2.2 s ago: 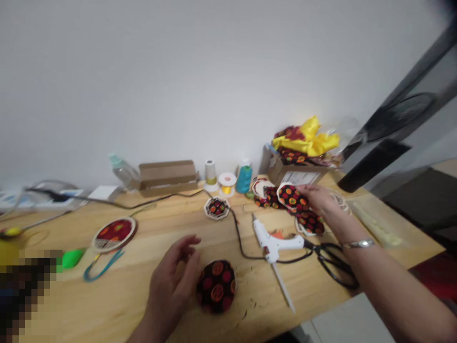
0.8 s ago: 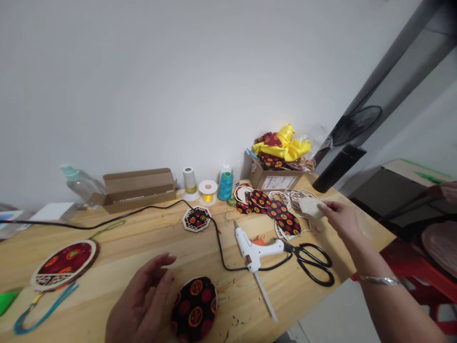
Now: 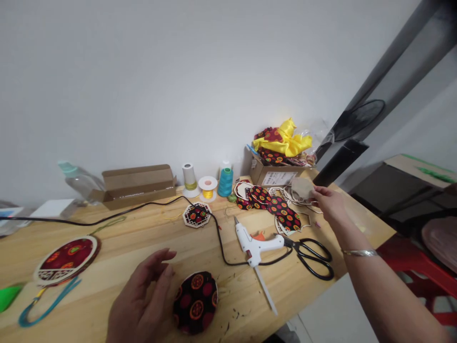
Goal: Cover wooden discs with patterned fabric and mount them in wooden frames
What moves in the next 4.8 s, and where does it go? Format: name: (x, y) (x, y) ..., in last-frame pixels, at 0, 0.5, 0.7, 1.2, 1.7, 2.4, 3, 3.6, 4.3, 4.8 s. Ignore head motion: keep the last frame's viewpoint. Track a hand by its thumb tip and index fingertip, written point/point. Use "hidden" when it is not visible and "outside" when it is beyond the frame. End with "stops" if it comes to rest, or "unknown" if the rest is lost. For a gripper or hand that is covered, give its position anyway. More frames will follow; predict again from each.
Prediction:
dark patterned fabric piece on a disc: (288, 220) (286, 215) (287, 215) (309, 206) (312, 208) (312, 216) stops
rounded wooden lattice frame: hidden hidden hidden hidden hidden hidden (288, 188) (287, 188) (207, 272) (217, 269)
rounded wooden lattice frame: hidden hidden hidden hidden hidden hidden hidden (287, 189) (201, 279) (190, 283)
left hand: (169, 269)/(166, 254) (170, 268)/(167, 254) (169, 269)/(166, 255) (169, 270)/(166, 254) (169, 270)/(167, 255) (167, 269)/(165, 255) (167, 270)/(164, 256) (169, 271)/(169, 254) (185, 280)/(200, 272) (180, 291)/(185, 283)
right hand: (306, 190)/(308, 188) (279, 217)/(288, 205) (280, 220)/(288, 200) (305, 201)/(308, 193) (311, 196)/(313, 192) (270, 198)/(268, 191) (283, 190)/(280, 186) (295, 190)/(295, 189) (221, 266)/(212, 249) (228, 258)/(222, 243)

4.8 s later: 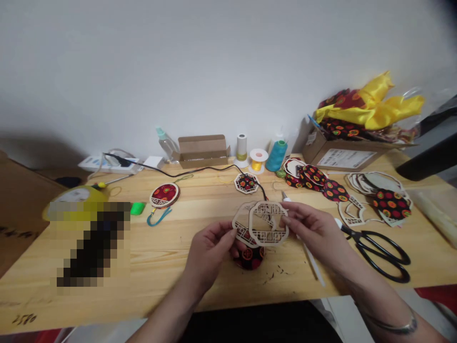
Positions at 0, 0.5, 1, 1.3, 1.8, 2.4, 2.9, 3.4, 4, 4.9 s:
rounded wooden lattice frame: (269, 224) (363, 180) (345, 186) (345, 186) (345, 186) (345, 186) (345, 186) (354, 178) (301, 198) (261, 238)
rounded wooden lattice frame: (250, 225) (215, 220) (211, 220) (205, 219) (212, 217) (268, 217) (372, 180) (359, 183) (347, 186) (347, 186)
left hand: (240, 230)/(241, 227) (206, 229)/(204, 225) (205, 230)/(202, 225) (197, 230)/(196, 225) (203, 230)/(201, 224) (243, 255)/(234, 225) (245, 267)/(239, 222) (240, 261)/(236, 218) (237, 258)/(235, 218) (233, 244)/(237, 232)
right hand: (282, 218)/(273, 205) (380, 182)/(377, 177) (258, 260)/(260, 229) (247, 271)/(249, 223) (252, 245)/(258, 215) (283, 216)/(282, 216) (385, 177)/(388, 189) (366, 179)/(365, 188) (316, 195)/(310, 197) (276, 227)/(269, 225)

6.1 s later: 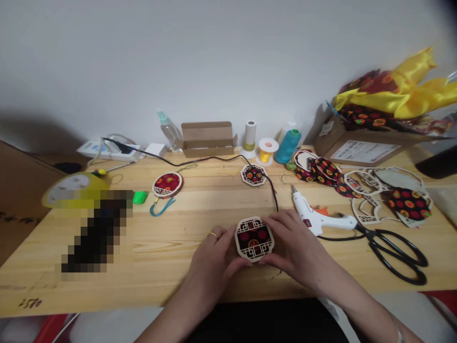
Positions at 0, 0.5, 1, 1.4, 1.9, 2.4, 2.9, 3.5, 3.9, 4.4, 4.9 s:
rounded wooden lattice frame: (254, 239) (254, 236) (378, 180) (412, 178) (412, 182) stops
black floral fabric-covered disc: (326, 171) (326, 171) (326, 171) (326, 171) (326, 171) (326, 166) (347, 162) (316, 179) (258, 234) (277, 249) (225, 192)
left hand: (241, 256)/(240, 227) (236, 244)/(235, 222) (234, 236)/(229, 216) (232, 235)/(228, 216) (230, 234)/(228, 217) (228, 232)/(227, 217) (231, 235)/(229, 218) (239, 227)/(252, 222) (259, 232)/(265, 225) (272, 255)/(272, 238) (221, 193)/(217, 189)
right hand: (260, 255)/(258, 223) (261, 255)/(259, 223) (365, 193)/(383, 185) (389, 193)/(395, 195) (362, 191)/(361, 200) (330, 173)/(327, 175) (363, 158)/(351, 159) (349, 185)/(338, 177) (300, 262)/(277, 250) (284, 232)/(285, 245) (300, 240)/(294, 247)

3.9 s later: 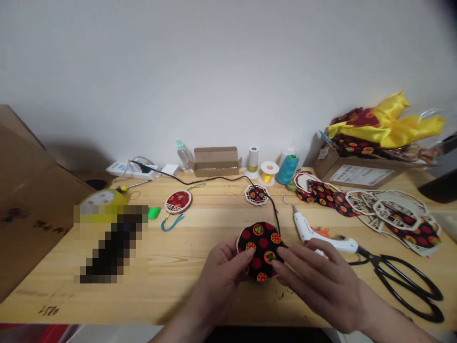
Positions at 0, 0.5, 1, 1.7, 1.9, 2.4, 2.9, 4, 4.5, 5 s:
black floral fabric-covered disc: (260, 252) (277, 267) (231, 210) (220, 204) stops
black floral fabric piece: (325, 194) (325, 194) (325, 194) (321, 189) (321, 189) (335, 182) (311, 204) (301, 237) (370, 202) (384, 208)
left hand: (260, 249)/(266, 242) (272, 271)/(273, 256) (228, 211)/(224, 207) (216, 201)/(207, 194) (216, 203)/(207, 193) (240, 235)/(236, 214) (254, 228)/(261, 226) (249, 234)/(260, 229) (225, 216)/(230, 215) (231, 224)/(234, 219)
right hand: (299, 280)/(277, 268) (283, 250)/(285, 264) (298, 258)/(294, 266) (321, 201)/(326, 196) (324, 198)/(327, 198) (347, 187)/(341, 189) (329, 207)/(323, 215) (312, 215)/(305, 219) (371, 188)/(366, 191) (335, 195)/(334, 201)

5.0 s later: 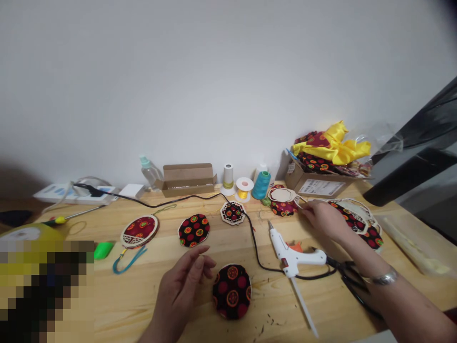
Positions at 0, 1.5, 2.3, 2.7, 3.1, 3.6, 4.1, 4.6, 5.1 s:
rounded wooden lattice frame: hidden (231, 299) (233, 290) (233, 290) (233, 290) (292, 231) (307, 227) (320, 223) (320, 223)
left hand: (203, 256)/(208, 248) (221, 301)/(217, 281) (217, 301)/(220, 275) (221, 312)/(223, 274) (223, 316)/(224, 276) (211, 296)/(210, 270) (211, 298)/(211, 272) stops
right hand: (304, 209)/(304, 214) (246, 321)/(244, 277) (245, 312)/(243, 272) (247, 308)/(243, 271) (247, 308)/(244, 271) (295, 247)/(304, 225) unknown

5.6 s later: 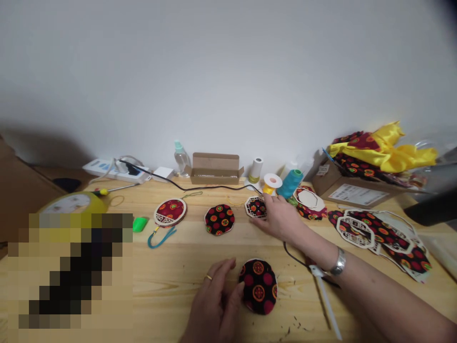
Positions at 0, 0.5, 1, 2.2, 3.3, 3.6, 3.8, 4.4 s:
octagonal wooden frame with patterned fabric: (256, 207) (247, 201) (247, 200) (256, 227) (254, 319) (261, 281) stops
left hand: (235, 284)/(234, 262) (235, 285)/(234, 262) (234, 284)/(233, 262) (233, 278)/(236, 260) (233, 320)/(237, 311) (244, 285)/(242, 268) (243, 285)/(247, 265) (248, 289)/(244, 266)
right hand: (253, 216)/(263, 200) (259, 213)/(265, 199) (251, 210)/(253, 210) (273, 242)/(269, 245) (280, 320)/(274, 333) (280, 282)/(273, 263) stops

